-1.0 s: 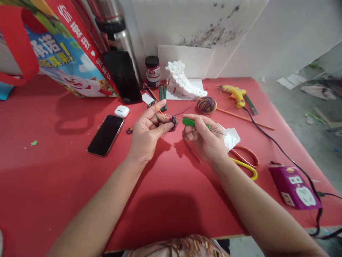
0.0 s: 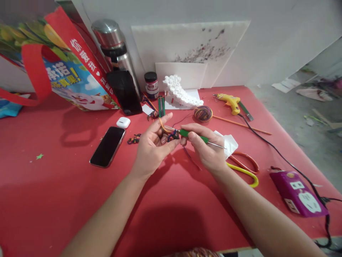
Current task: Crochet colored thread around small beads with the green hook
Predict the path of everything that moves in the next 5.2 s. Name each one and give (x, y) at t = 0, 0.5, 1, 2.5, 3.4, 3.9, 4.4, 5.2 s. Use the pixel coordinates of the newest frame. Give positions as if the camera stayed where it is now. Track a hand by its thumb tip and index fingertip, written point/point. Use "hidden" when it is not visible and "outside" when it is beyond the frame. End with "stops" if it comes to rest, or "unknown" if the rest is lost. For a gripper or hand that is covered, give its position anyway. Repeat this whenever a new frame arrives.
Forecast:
green-handled crochet hook: (193, 136) (197, 140) (196, 152) (200, 166) (200, 168) (201, 166) (202, 166) (201, 163)
small multicolored crochet piece: (174, 136) (178, 143) (178, 155) (177, 171) (176, 168) (178, 167) (178, 166) (178, 163)
left hand: (183, 139)/(175, 116) (187, 146)/(181, 129) (183, 156)/(176, 151) (183, 169)/(173, 160) (188, 177)/(176, 167) (185, 173)/(173, 163) (188, 176)/(176, 162) (187, 173)/(174, 161)
right hand: (188, 134)/(183, 128) (199, 135)/(188, 133) (186, 151)/(180, 145) (188, 168)/(183, 157) (188, 168)/(184, 157) (191, 166)/(186, 155) (192, 167)/(186, 155) (193, 164)/(186, 152)

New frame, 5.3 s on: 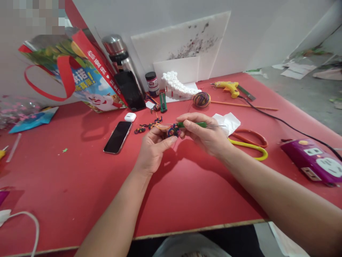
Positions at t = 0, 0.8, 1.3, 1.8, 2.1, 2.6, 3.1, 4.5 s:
green-handled crochet hook: (192, 125) (194, 129) (193, 129) (198, 132) (196, 136) (196, 134) (205, 127) (205, 127)
small multicolored crochet piece: (174, 131) (172, 132) (174, 133) (175, 132) (174, 133) (176, 135) (182, 132) (185, 137)
left hand: (181, 138)/(171, 131) (177, 134)/(166, 133) (178, 134)/(168, 131) (179, 134)/(171, 131) (180, 135)/(171, 129) (177, 133)/(172, 130) (155, 124)/(154, 125) (181, 140)/(174, 142)
right hand: (184, 123)/(179, 121) (177, 137)/(179, 131) (177, 133)/(179, 129) (180, 128)/(178, 128) (177, 133)/(173, 128) (176, 133)/(177, 129) (182, 127)/(185, 123) (185, 134)/(189, 128)

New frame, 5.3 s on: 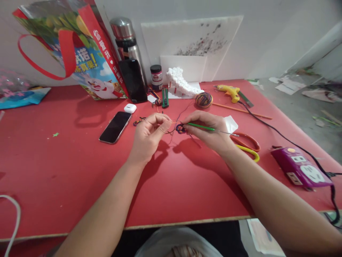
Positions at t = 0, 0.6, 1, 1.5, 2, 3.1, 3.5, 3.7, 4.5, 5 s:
green-handled crochet hook: (202, 127) (210, 119) (211, 120) (210, 121) (204, 126) (213, 118) (213, 120) (209, 124) (194, 137) (194, 135)
small multicolored crochet piece: (181, 128) (188, 122) (188, 126) (188, 126) (184, 129) (191, 119) (191, 122) (187, 127) (174, 135) (176, 132)
left hand: (176, 122)/(171, 128) (159, 115)/(154, 119) (167, 126)/(167, 125) (183, 132)/(178, 132) (179, 125)/(177, 133) (188, 144)/(189, 148) (176, 128)/(172, 128) (182, 136)/(184, 137) (175, 121)/(178, 124) (176, 120)/(179, 128)
right hand: (181, 128)/(184, 124) (189, 120)/(192, 116) (188, 124)/(191, 119) (187, 126)/(191, 120) (183, 127)/(185, 125) (191, 118)/(196, 112) (191, 121)/(196, 115) (188, 127)/(192, 120) (179, 133)/(176, 133) (182, 129)/(178, 131)

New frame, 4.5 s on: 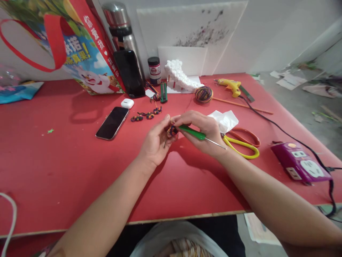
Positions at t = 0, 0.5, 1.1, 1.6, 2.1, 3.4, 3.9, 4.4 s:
green-handled crochet hook: (192, 133) (193, 130) (194, 131) (195, 128) (191, 131) (201, 133) stops
small multicolored crochet piece: (173, 131) (174, 127) (175, 128) (176, 127) (175, 126) (179, 126) (181, 128) (179, 129)
left hand: (173, 116)/(176, 119) (174, 115)/(178, 123) (167, 111)/(176, 124) (173, 115)/(177, 132) (177, 116)/(178, 124) (186, 125)/(178, 116) stops
right hand: (177, 128)/(174, 129) (180, 125)/(176, 126) (178, 127)/(176, 127) (180, 124)/(178, 124) (177, 124)/(175, 125) (190, 129)/(185, 125) (189, 132)/(185, 126) (193, 131)/(187, 126)

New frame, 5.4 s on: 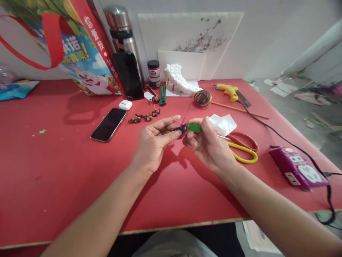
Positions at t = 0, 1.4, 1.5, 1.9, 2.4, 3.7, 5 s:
green-handled crochet hook: (200, 130) (214, 130) (214, 130) (215, 130) (214, 130) (218, 134) (208, 141)
small multicolored crochet piece: (181, 130) (187, 141) (187, 141) (187, 141) (189, 142) (184, 143) (180, 137)
left hand: (186, 132)/(180, 118) (189, 141)/(192, 123) (187, 141)/(192, 123) (187, 144)/(191, 122) (190, 142)/(192, 122) (185, 143)/(188, 127) (183, 136)/(180, 126)
right hand: (203, 115)/(190, 125) (213, 105)/(204, 132) (213, 104)/(203, 132) (214, 104)/(204, 132) (214, 103)/(205, 133) (212, 112)/(204, 135) (194, 130)/(191, 143)

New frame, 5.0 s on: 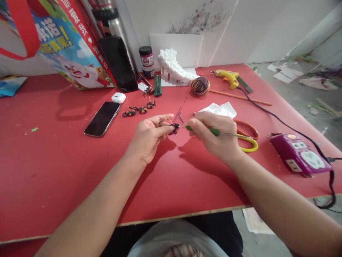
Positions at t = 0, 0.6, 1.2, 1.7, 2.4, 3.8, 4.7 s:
green-handled crochet hook: (203, 130) (188, 141) (194, 141) (207, 128) (213, 122) (204, 123) (204, 127)
small multicolored crochet piece: (174, 128) (172, 123) (168, 122) (171, 127) (174, 128) (178, 126) (179, 131)
left hand: (178, 127)/(175, 117) (175, 122)/(171, 109) (167, 122)/(169, 104) (167, 127)/(182, 113) (172, 128)/(180, 113) (181, 125)/(180, 105) (185, 125)/(181, 104)
right hand: (187, 119)/(186, 134) (171, 134)/(170, 128) (175, 134)/(172, 131) (183, 125)/(187, 133) (185, 120)/(192, 128) (194, 118)/(189, 122) (192, 126)/(189, 123)

